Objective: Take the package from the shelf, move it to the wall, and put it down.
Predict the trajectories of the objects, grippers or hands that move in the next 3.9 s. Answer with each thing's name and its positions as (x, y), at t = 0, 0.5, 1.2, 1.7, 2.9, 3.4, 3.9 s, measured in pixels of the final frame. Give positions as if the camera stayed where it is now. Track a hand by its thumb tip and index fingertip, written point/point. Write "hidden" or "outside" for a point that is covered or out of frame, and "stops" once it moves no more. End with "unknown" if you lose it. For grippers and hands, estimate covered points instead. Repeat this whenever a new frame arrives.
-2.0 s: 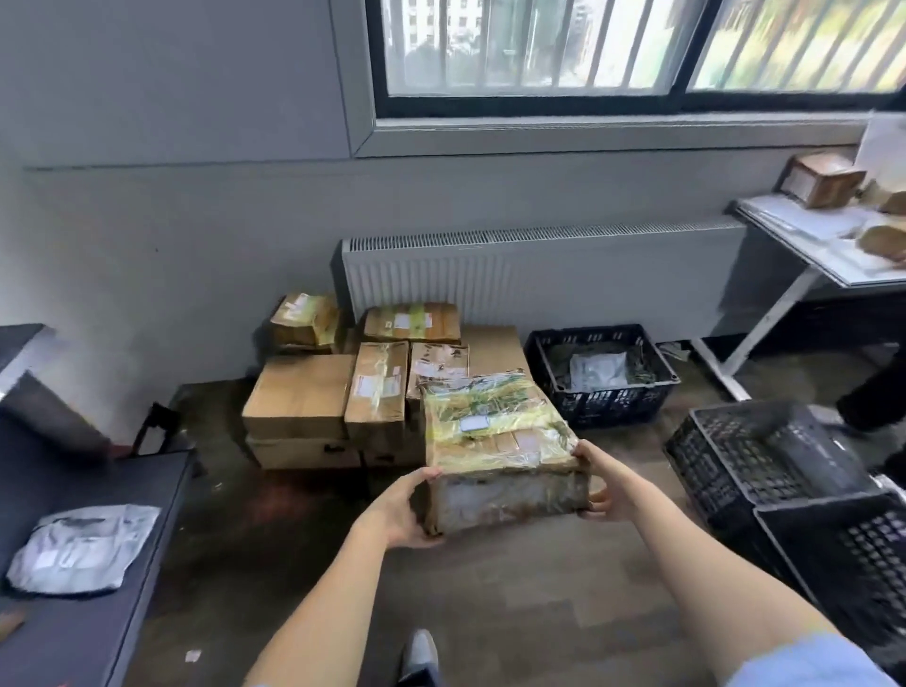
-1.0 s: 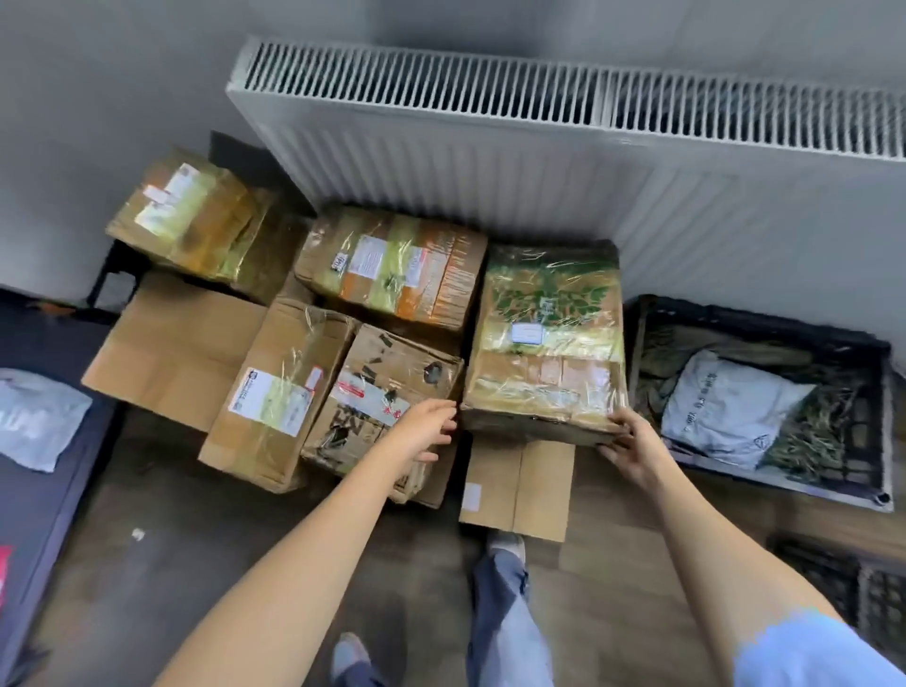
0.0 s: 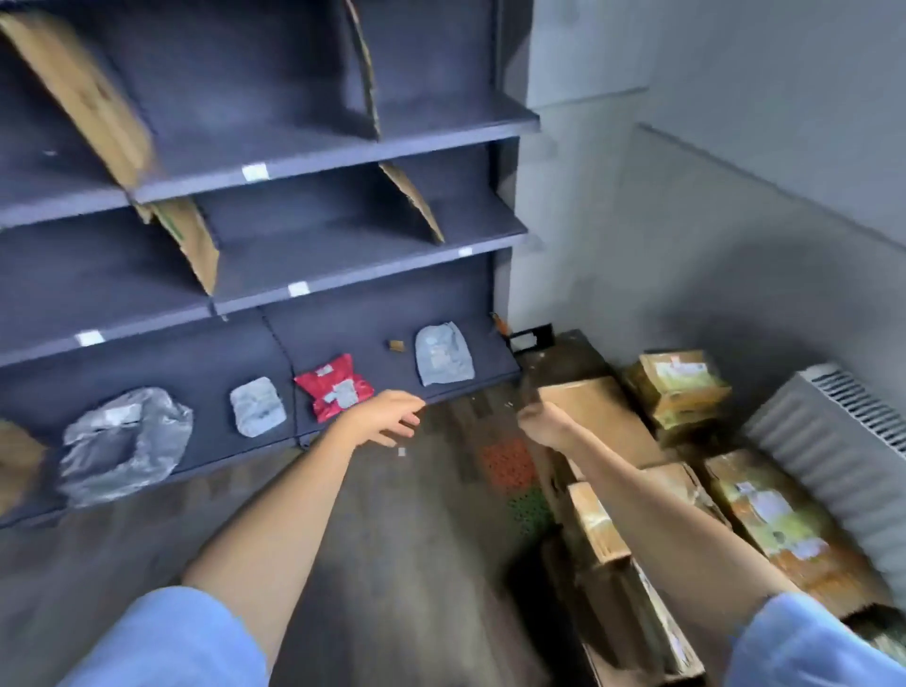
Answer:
left hand: (421, 404)/(422, 409) outside outside outside outside outside outside
right hand: (522, 418)/(519, 421) outside outside outside outside outside outside

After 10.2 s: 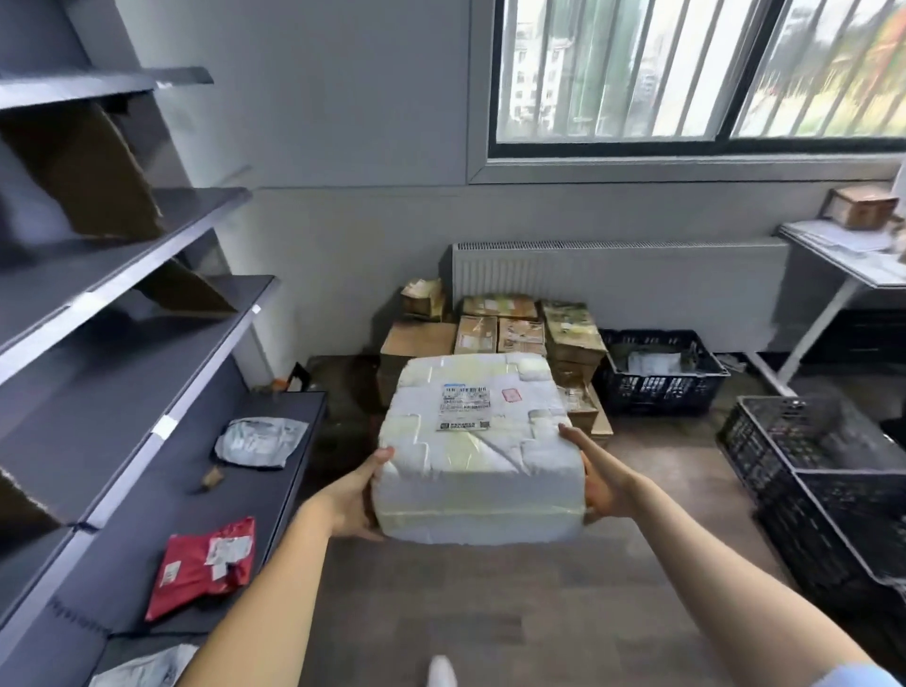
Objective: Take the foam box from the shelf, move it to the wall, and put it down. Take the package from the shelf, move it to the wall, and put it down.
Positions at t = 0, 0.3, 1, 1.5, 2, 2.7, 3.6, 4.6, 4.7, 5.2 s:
white foam box: (478, 448) (490, 358) (600, 300) (576, 297) stops
left hand: (397, 449)/(405, 476) (436, 342)/(433, 367) (571, 302)/(562, 311) (557, 308)/(546, 304) (561, 305)/(547, 303) (562, 288)/(551, 284) (373, 389)/(360, 407) unknown
right hand: (557, 428)/(540, 473) (550, 338)/(538, 373) (640, 318)/(638, 322) (612, 315)/(615, 315) (604, 313)/(613, 312) (599, 278)/(601, 283) (385, 287)/(381, 299) unknown

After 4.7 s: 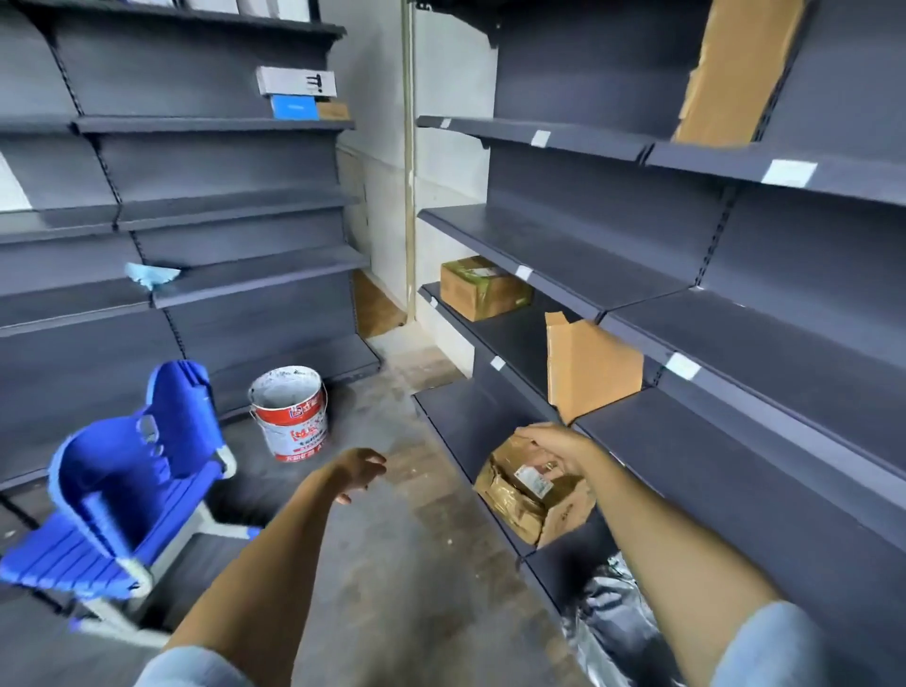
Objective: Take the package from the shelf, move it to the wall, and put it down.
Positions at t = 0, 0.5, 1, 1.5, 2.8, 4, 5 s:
brown box with yellow-taped ends and white label: (484, 288) (484, 288) (484, 288) (474, 308) (449, 380) outside hidden
left hand: (379, 466)/(387, 463) (346, 331)/(349, 338) (408, 287)/(410, 293) (437, 263)/(435, 266) (426, 345)/(416, 350) outside unknown
right hand: (515, 430)/(515, 440) (447, 326)/(451, 335) (465, 296)/(466, 304) (472, 274)/(482, 279) (425, 365)/(428, 372) outside unknown

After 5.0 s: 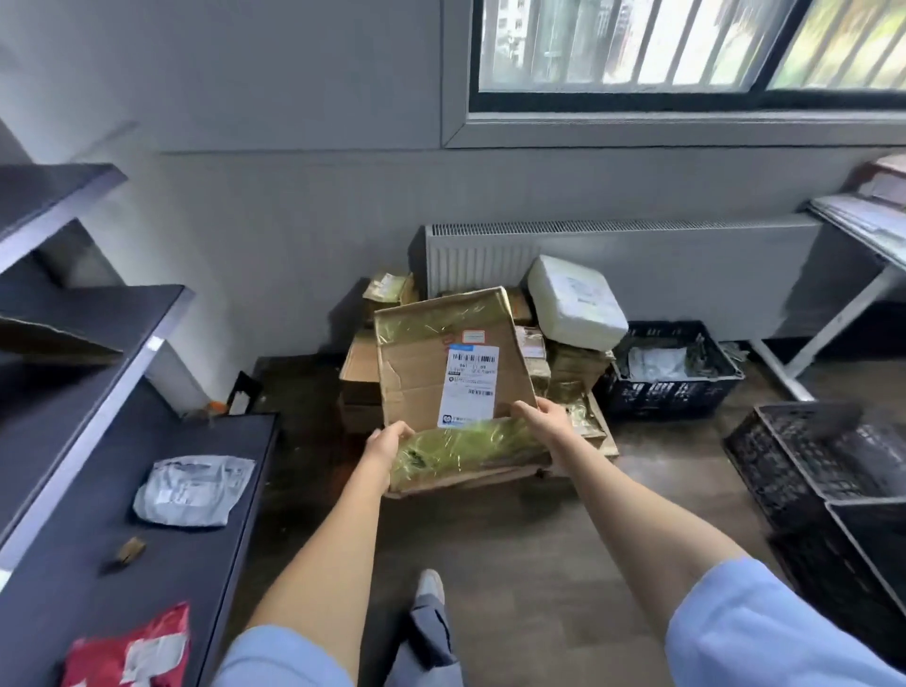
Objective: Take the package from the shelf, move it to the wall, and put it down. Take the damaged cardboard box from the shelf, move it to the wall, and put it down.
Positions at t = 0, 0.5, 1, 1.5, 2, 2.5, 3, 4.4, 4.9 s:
brown box with yellow-taped ends and white label: (456, 390) (478, 331) (479, 327) (480, 334) (485, 289) stops
left hand: (413, 434)/(411, 437) (446, 334)/(443, 342) (466, 323)/(463, 339) (440, 305)/(422, 304) (445, 283)/(435, 282) (427, 284)/(428, 287) (330, 364)/(336, 363) unknown
right hand: (512, 404)/(511, 405) (513, 323)/(525, 337) (507, 301)/(512, 309) (513, 307)/(538, 326) (511, 260)/(526, 263) (475, 272)/(481, 274) (372, 297)/(375, 308) unknown

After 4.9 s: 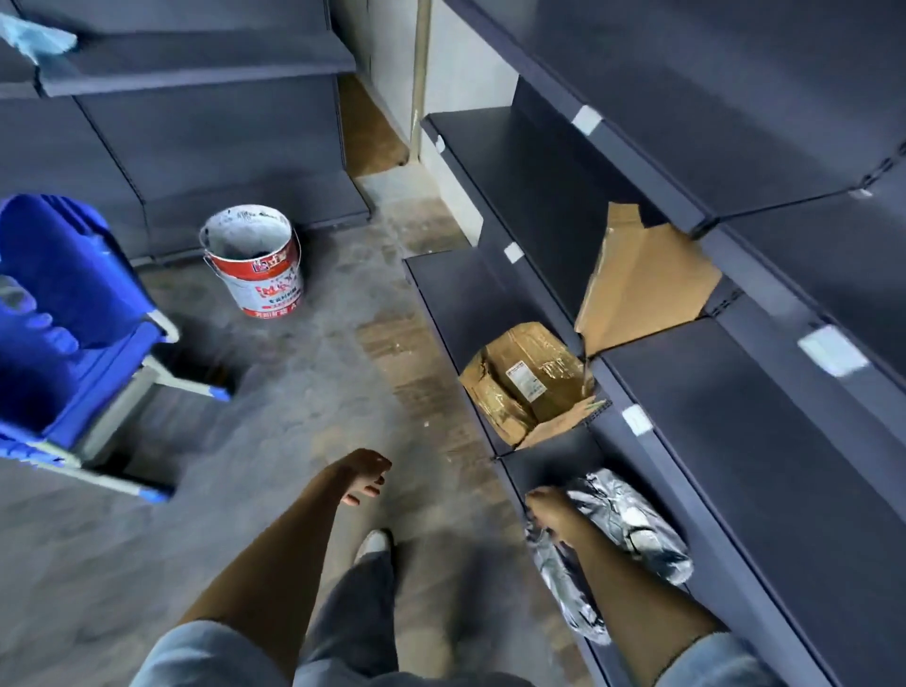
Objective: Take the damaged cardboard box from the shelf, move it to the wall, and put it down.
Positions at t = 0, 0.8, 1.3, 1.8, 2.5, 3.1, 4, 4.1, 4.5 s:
crushed brown cardboard box: (529, 384) (529, 384) (522, 374) (425, 343) (477, 630) hidden hidden hidden hidden
left hand: (380, 465)/(384, 469) (436, 350)/(439, 353) (441, 346)/(446, 346) (391, 325)/(399, 326) (432, 546)/(469, 564) unknown
right hand: (529, 497)/(528, 510) (475, 374)/(488, 375) (482, 369)/(491, 367) (431, 341)/(440, 335) (439, 593)/(459, 610) unknown

